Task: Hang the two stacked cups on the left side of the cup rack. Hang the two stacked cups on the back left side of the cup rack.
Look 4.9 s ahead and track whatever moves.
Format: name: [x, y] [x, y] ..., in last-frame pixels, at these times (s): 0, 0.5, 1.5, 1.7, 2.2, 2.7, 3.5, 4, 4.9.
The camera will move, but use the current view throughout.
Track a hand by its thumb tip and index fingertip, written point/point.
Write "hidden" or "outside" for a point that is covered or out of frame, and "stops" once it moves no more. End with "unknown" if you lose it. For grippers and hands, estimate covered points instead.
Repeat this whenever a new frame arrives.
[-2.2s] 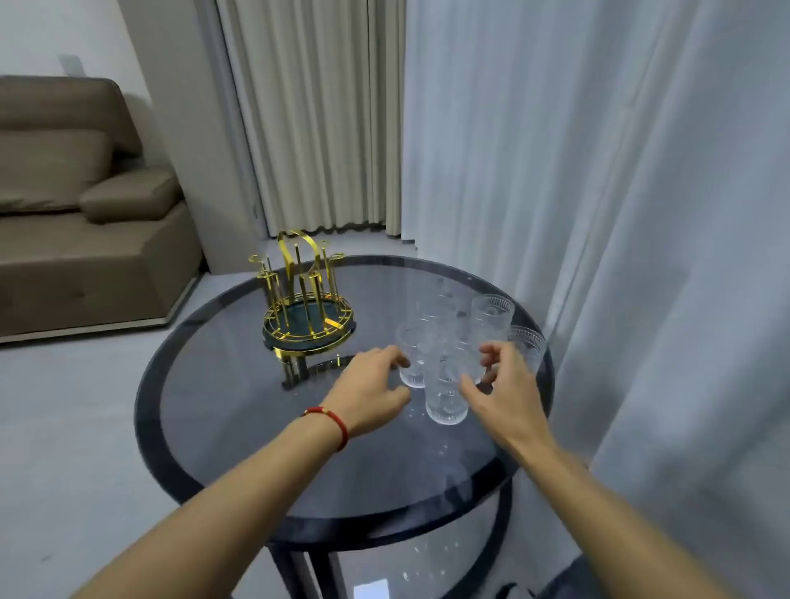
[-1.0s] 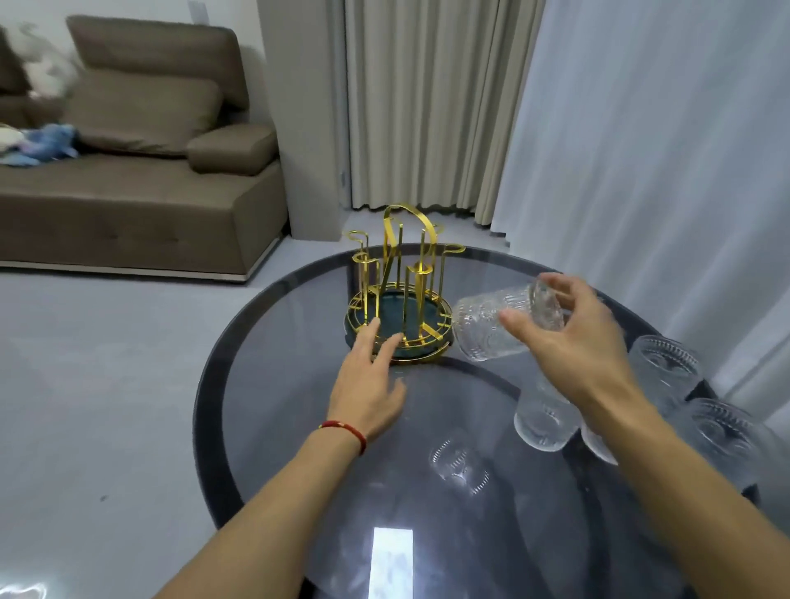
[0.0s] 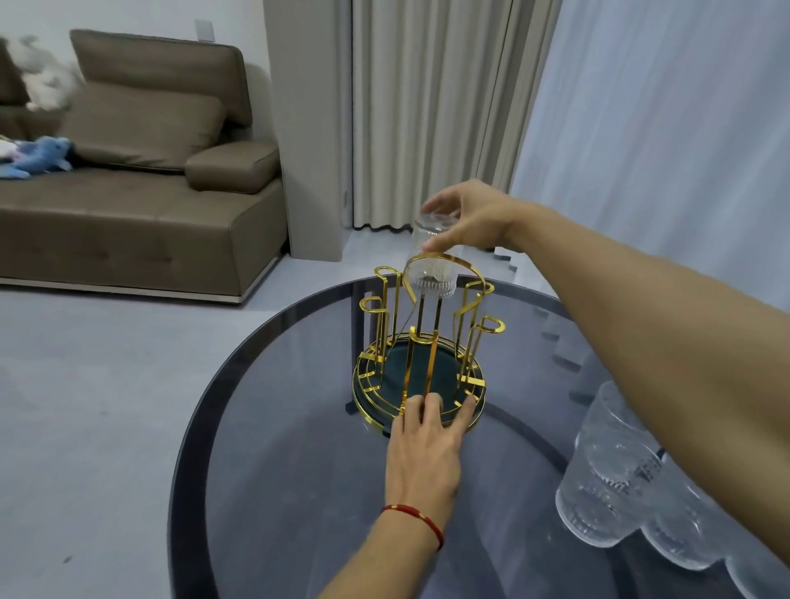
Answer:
clear ribbed glass cup: [433, 253] [432, 296] stops
clear ribbed glass cup: [604, 489] [604, 489] [604, 489] [599, 491] [559, 487] [495, 465] [393, 220] [380, 291] [378, 302]
left hand: [430, 439]/[464, 383] [445, 435]/[466, 385] [523, 491]/[516, 432] [568, 518]/[562, 458] [616, 522]/[537, 415] [472, 438]/[461, 404] [430, 461]/[425, 402] [428, 459]/[426, 403] [434, 462]/[430, 403]
right hand: [426, 250]/[424, 213] [436, 295]/[414, 258] [576, 481]/[630, 446] [580, 481]/[636, 441] [543, 543]/[556, 426] [531, 441]/[519, 421] [391, 200]/[407, 160] [358, 278]/[371, 237] [510, 428]/[502, 406]

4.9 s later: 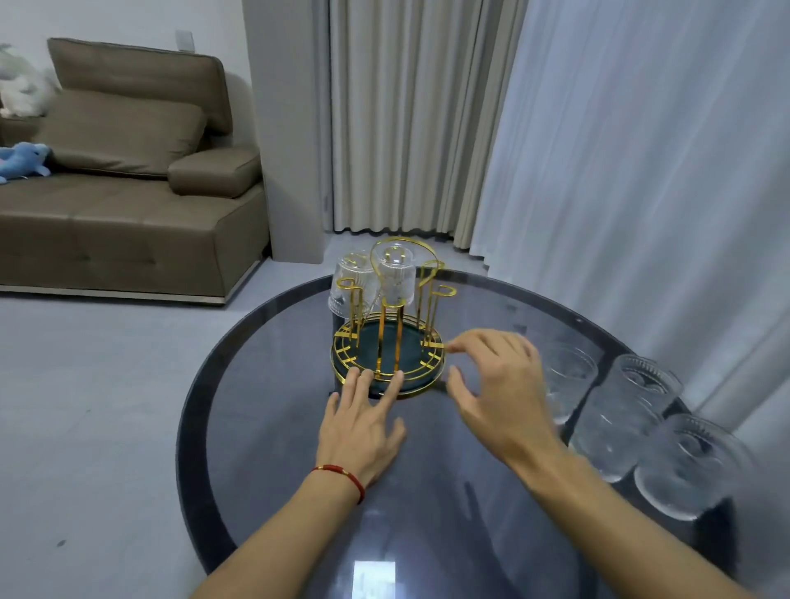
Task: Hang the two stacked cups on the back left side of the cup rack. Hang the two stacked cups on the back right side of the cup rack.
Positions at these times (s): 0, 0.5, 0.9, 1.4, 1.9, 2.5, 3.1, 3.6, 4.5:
clear ribbed glass cup: [691, 467] [693, 447] [728, 461] [539, 418] [514, 297] [459, 241] [438, 269] [431, 285] [436, 295]
left hand: [401, 413]/[397, 365] [501, 454]/[502, 403] [529, 457]/[537, 418] [540, 405]/[495, 373] [434, 414]/[419, 372] [430, 418]/[412, 369] [429, 420]/[411, 370] [429, 420]/[411, 370] [462, 440]/[451, 389]
right hand: [456, 369]/[450, 353] [629, 446]/[707, 414] [680, 444]/[762, 428] [515, 437]/[534, 359] [543, 269]/[555, 286] [451, 213]/[485, 208] [430, 264]/[440, 234] [426, 288]/[422, 247] [572, 422]/[648, 393]

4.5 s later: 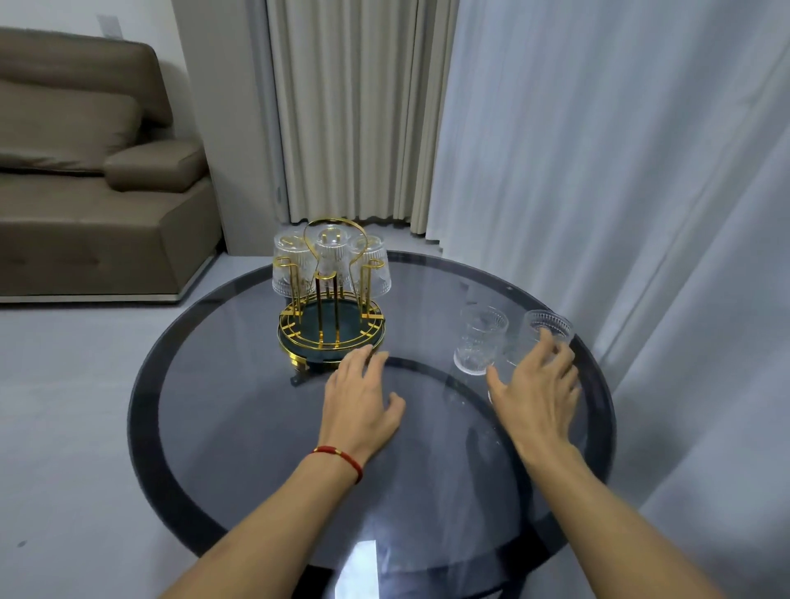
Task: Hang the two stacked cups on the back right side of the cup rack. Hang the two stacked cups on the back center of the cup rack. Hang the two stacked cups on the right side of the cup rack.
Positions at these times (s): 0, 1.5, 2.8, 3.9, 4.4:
clear ribbed glass cup: [509, 371] [323, 245] [286, 294] [290, 287] [290, 287]
clear ribbed glass cup: [479, 340] [479, 340] [479, 340] [399, 359] [403, 318]
left hand: [393, 392]/[384, 350] [333, 381]/[325, 340] [341, 382]/[323, 349] [434, 365]/[396, 330] [357, 340]/[341, 328]
right hand: [488, 369]/[546, 338] [313, 230]/[349, 194] [278, 269]/[304, 259] [396, 399]/[395, 314] [403, 312]/[423, 281]

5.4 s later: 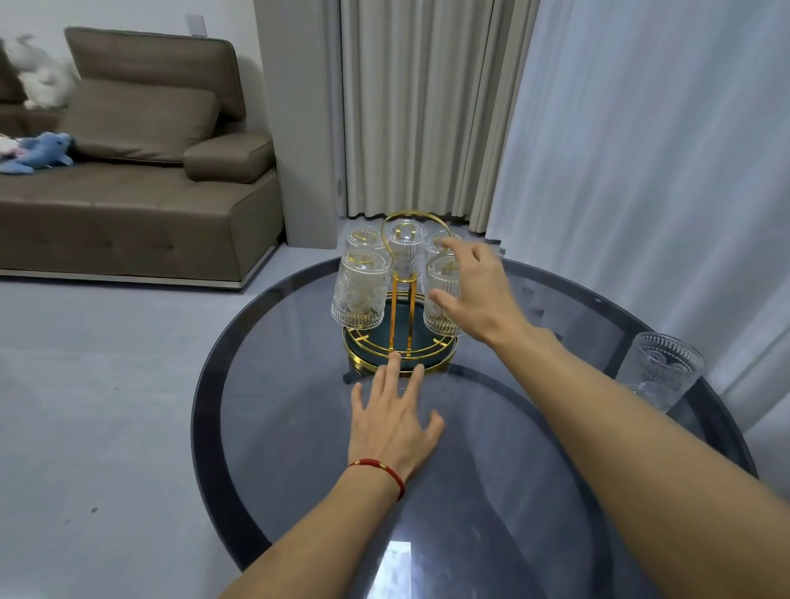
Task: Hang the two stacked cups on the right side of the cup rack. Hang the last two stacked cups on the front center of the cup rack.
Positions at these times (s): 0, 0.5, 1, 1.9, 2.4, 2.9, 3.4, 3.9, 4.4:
clear ribbed glass cup: [658, 372] [658, 372] [615, 366] [425, 250] [403, 283] [400, 308] stops
left hand: [436, 405]/[417, 358] [435, 406]/[429, 365] [446, 400]/[430, 356] [414, 374]/[400, 343] [427, 396]/[410, 343] stops
right hand: [431, 291]/[441, 240] [598, 367]/[669, 337] [581, 374]/[635, 352] [419, 231]/[449, 188] [385, 259]/[410, 234] [382, 277]/[400, 256] [444, 282]/[466, 247] [447, 277]/[467, 247] [450, 279]/[459, 264]

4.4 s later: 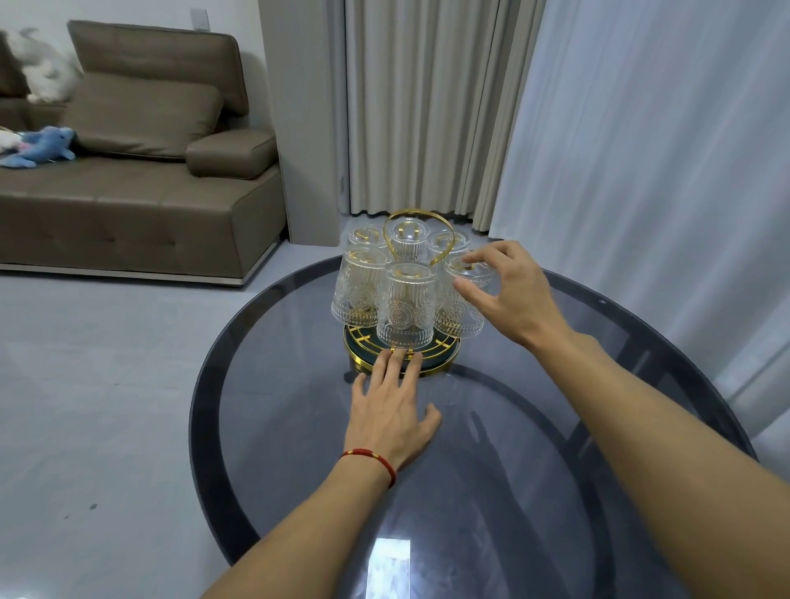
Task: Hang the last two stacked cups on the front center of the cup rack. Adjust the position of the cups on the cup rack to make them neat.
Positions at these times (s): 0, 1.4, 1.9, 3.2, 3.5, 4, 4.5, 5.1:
clear ribbed glass cup: [407, 238] [407, 238] [407, 238] [407, 238] [407, 238] [407, 238] [403, 238] [392, 229]
clear ribbed glass cup: [463, 296] [447, 283] stops
right hand: [455, 279]/[464, 264] [469, 198]/[440, 236] [467, 201]/[445, 239] [476, 205]/[457, 224] [465, 195]/[448, 207] [408, 167]/[400, 233] [401, 164]/[408, 208] [392, 165]/[404, 211]

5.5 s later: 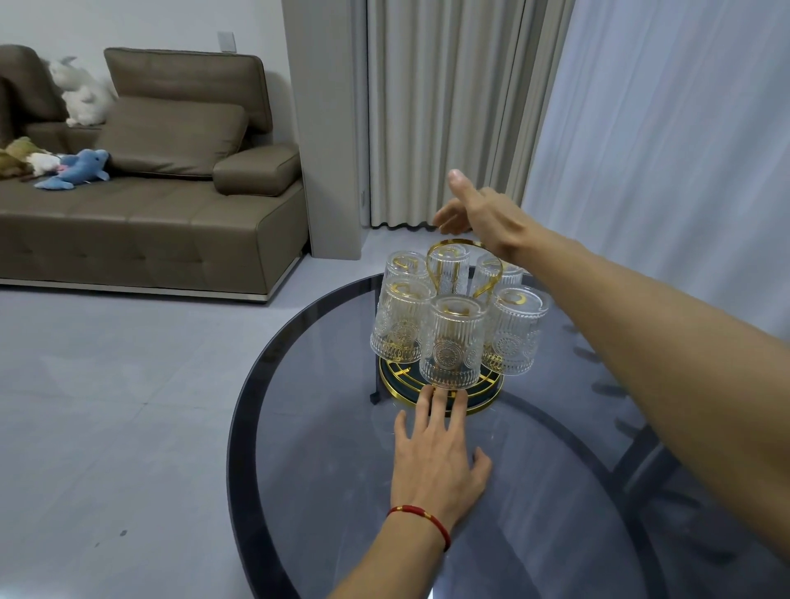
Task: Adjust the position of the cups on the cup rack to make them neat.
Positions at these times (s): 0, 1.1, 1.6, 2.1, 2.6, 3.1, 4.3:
right hand: [454, 170]/[435, 227] [367, 219]/[394, 262] [375, 226]/[403, 256] [410, 279]/[422, 267] [387, 305]/[418, 273] [382, 314]/[413, 285] [433, 342]/[442, 290]

